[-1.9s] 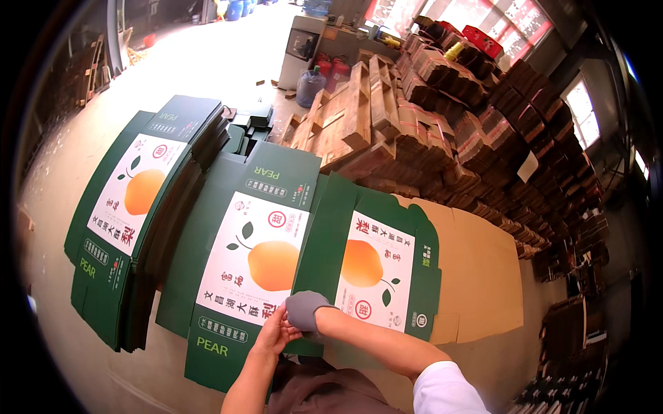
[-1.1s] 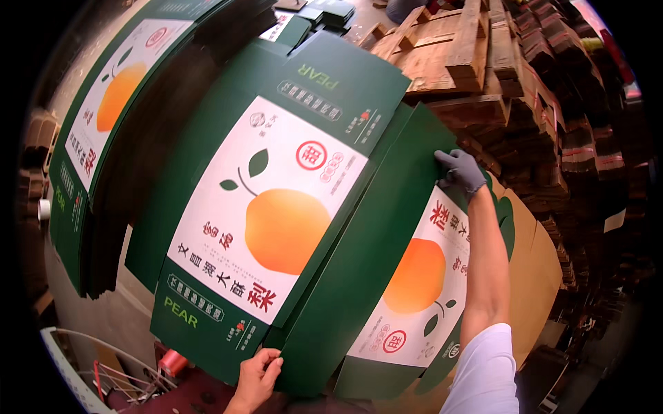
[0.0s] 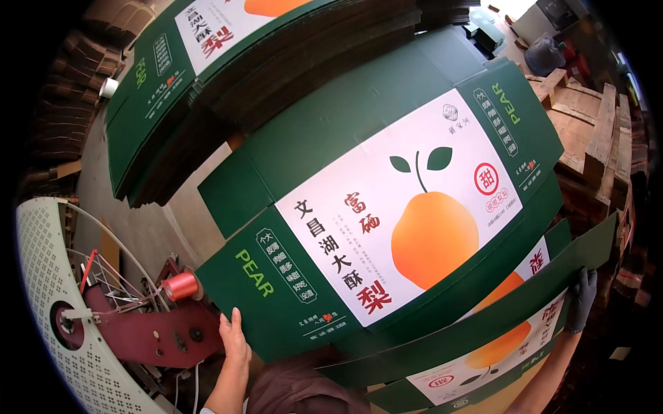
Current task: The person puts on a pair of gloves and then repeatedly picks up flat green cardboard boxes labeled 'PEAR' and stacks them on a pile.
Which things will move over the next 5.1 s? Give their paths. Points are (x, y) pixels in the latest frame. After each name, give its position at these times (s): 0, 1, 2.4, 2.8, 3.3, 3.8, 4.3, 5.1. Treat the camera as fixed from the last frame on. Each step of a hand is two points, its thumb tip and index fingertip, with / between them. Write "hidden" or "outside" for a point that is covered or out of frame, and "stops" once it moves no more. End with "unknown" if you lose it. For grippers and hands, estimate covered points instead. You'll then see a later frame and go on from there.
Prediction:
green PEAR carton sheet: (399, 202) (398, 214) (398, 214) (396, 219) (393, 225) (393, 228) (392, 230) (403, 224)
green carton sheet with rounded lid flap: (495, 352) (480, 361) (482, 353) (482, 348) (484, 346) (486, 345) (486, 346) (481, 340)
left hand: (235, 310)/(235, 300) (283, 356)/(275, 339) (288, 337)/(281, 324) (346, 352)/(356, 339) (346, 351)/(365, 335) stops
right hand: (585, 271)/(582, 263) (568, 272)/(564, 269) (571, 263)/(565, 261) (571, 259)/(567, 250) (572, 244)/(569, 238) (570, 241)/(565, 237) (569, 242)/(564, 239) (561, 242)/(559, 242)

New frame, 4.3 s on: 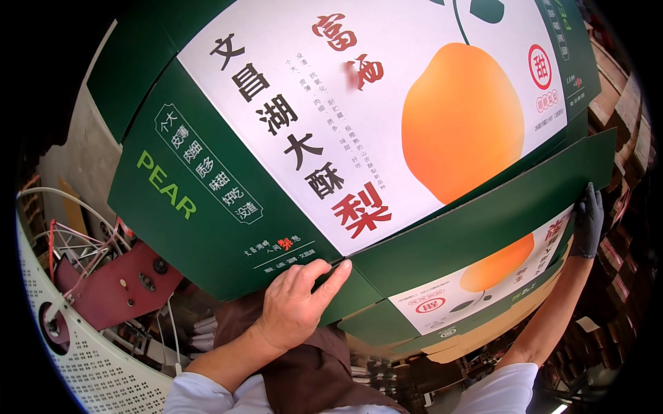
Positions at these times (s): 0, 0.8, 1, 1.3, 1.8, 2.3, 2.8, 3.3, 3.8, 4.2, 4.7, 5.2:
green PEAR carton sheet: (383, 103) (407, 96) (416, 75) (424, 60) (429, 57) (433, 59) (438, 60) (459, 63) (457, 63) (430, 58) (445, 57) (451, 55)
green carton sheet with rounded lid flap: (487, 277) (477, 273) (478, 262) (478, 258) (474, 256) (472, 258) (474, 257) (487, 258) (488, 254) (490, 255) (490, 266) (490, 266)
left hand: (323, 290)/(346, 265) (318, 285)/(340, 264) (320, 284)/(335, 262) (321, 281)/(336, 260) (319, 282)/(335, 259) (319, 284)/(334, 259) (318, 277)/(333, 253) (319, 275)/(336, 249) (308, 277)/(321, 252) (321, 268)/(339, 250) (163, 134)/(148, 70) unknown
right hand: (589, 187)/(583, 180) (585, 183)/(581, 182) (582, 180)/(578, 177) (575, 175)/(573, 180) (570, 170)/(567, 177) (565, 167)/(564, 176) (561, 164)/(570, 166) (539, 137)/(556, 126) (506, 101)/(525, 67) (537, 90)/(562, 88) (335, 189)/(393, 152) (331, 166)/(398, 131)

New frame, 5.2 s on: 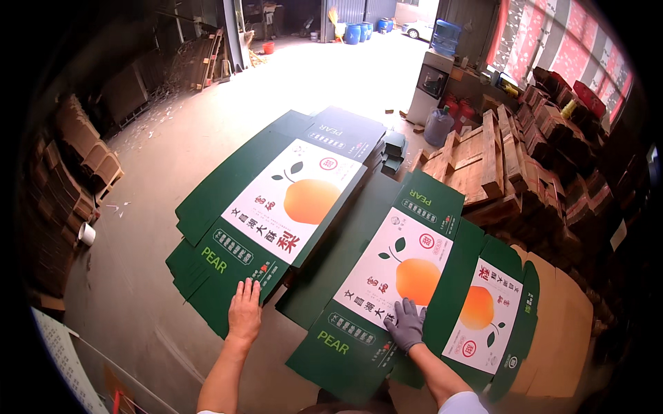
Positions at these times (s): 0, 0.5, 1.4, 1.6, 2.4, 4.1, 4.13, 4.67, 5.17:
green PEAR carton sheet: (295, 197) (381, 276) (411, 272) (411, 270) (405, 272) (395, 280) (394, 281) (391, 287) (391, 289)
green carton sheet with rounded lid flap: (559, 331) (559, 331) (559, 331) (549, 333) (595, 319) (488, 319) (488, 318) stops
left hand: (258, 307)/(255, 285) (358, 401)/(361, 382) (407, 362)/(406, 343) (412, 353)/(409, 333) (422, 359)/(420, 338) (412, 359)/(407, 351) (412, 358)/(408, 349) stops
right hand: (382, 319)/(395, 299) (418, 307)/(414, 302) (524, 358)/(522, 359) (534, 377)/(534, 382) (613, 356)/(611, 359) (492, 236)/(494, 231) stops

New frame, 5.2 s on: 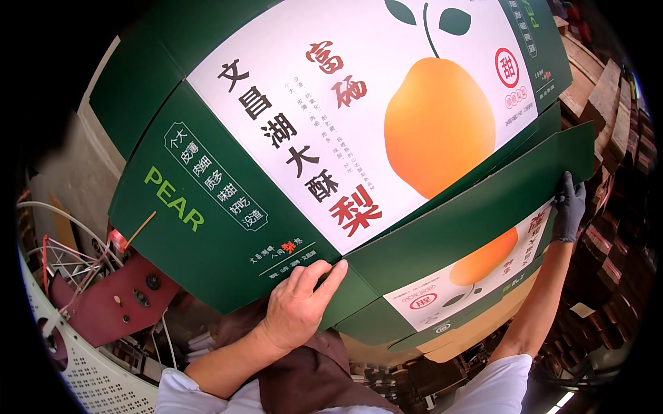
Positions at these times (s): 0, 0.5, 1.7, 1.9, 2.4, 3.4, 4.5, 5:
green PEAR carton sheet: (373, 109) (371, 106) (404, 75) (398, 75) (397, 78) (398, 78) (428, 76) (402, 72)
green carton sheet with rounded lid flap: (477, 271) (475, 270) (476, 248) (473, 250) (471, 251) (467, 252) (475, 248) (473, 249)
left hand: (324, 288)/(341, 263) (323, 287)/(341, 264) (316, 280)/(325, 256) (312, 283)/(319, 259) (313, 286)/(320, 263) (313, 284)/(321, 261) (313, 276)/(322, 252) (322, 277)/(333, 256)
right hand: (569, 173)/(568, 169) (566, 171)/(568, 168) (544, 162)/(556, 161) (538, 162)/(550, 160) (537, 160)/(548, 158) (539, 158)/(556, 157) (435, 153)/(456, 105) (512, 87)/(536, 83)

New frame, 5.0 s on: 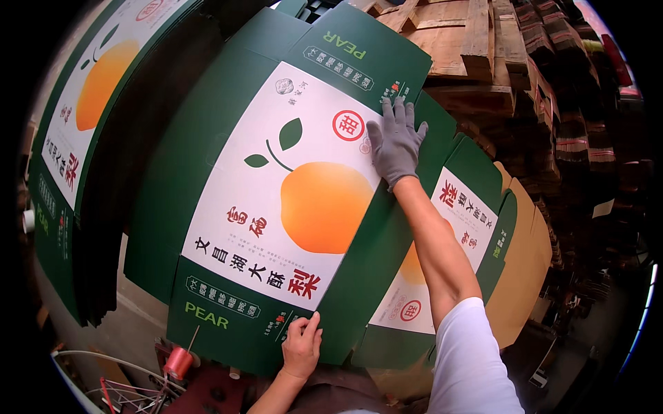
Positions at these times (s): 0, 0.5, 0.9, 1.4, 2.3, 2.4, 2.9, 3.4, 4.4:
green PEAR carton sheet: (104, 81) (104, 81) (106, 83) (207, 200) (290, 185) (291, 184) (272, 165) (291, 182) (306, 195)
green carton sheet with rounded lid flap: (523, 264) (523, 264) (523, 264) (523, 264) (523, 264) (523, 264) (505, 272) (565, 316) (437, 271)
left hand: (321, 332)/(318, 315) (208, 299)/(192, 276) (94, 264)/(75, 236) (237, 395)/(226, 380) (296, 335)/(286, 312) (300, 322)/(288, 297) (279, 298)/(265, 272) (308, 314)/(294, 288) (328, 348)/(325, 347)
right hand: (370, 125)/(389, 102) (295, 271)/(313, 237) (285, 272)/(306, 236) (287, 271)/(284, 246) (459, 313)/(455, 310) (477, 326)/(474, 326) (485, 330)/(481, 332) (565, 396)/(565, 395) (467, 172)/(466, 167)

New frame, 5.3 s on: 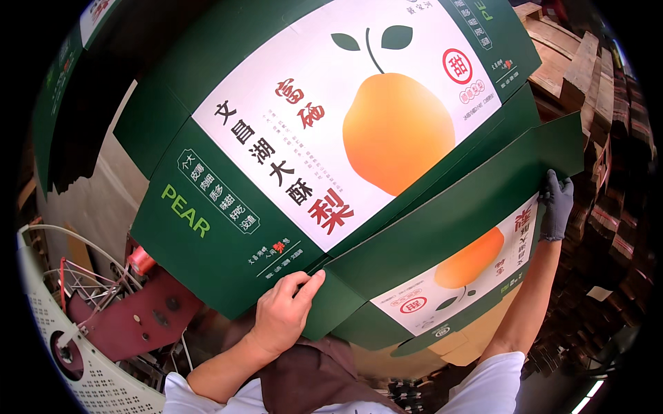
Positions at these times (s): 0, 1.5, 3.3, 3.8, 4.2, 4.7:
green PEAR carton sheet: (352, 114) (344, 130) hidden hidden (376, 89) (367, 94)
green carton sheet with rounded lid flap: (461, 269) (465, 266) (452, 252) (450, 251) (506, 235) (515, 241)
left hand: (309, 295)/(319, 275) (313, 287)/(327, 262) unknown
right hand: (551, 171)/(556, 169) (548, 161)/(551, 160) (520, 150)/(527, 152) (516, 150)/(526, 151) (484, 136)/(500, 111) (403, 160)/(414, 121)

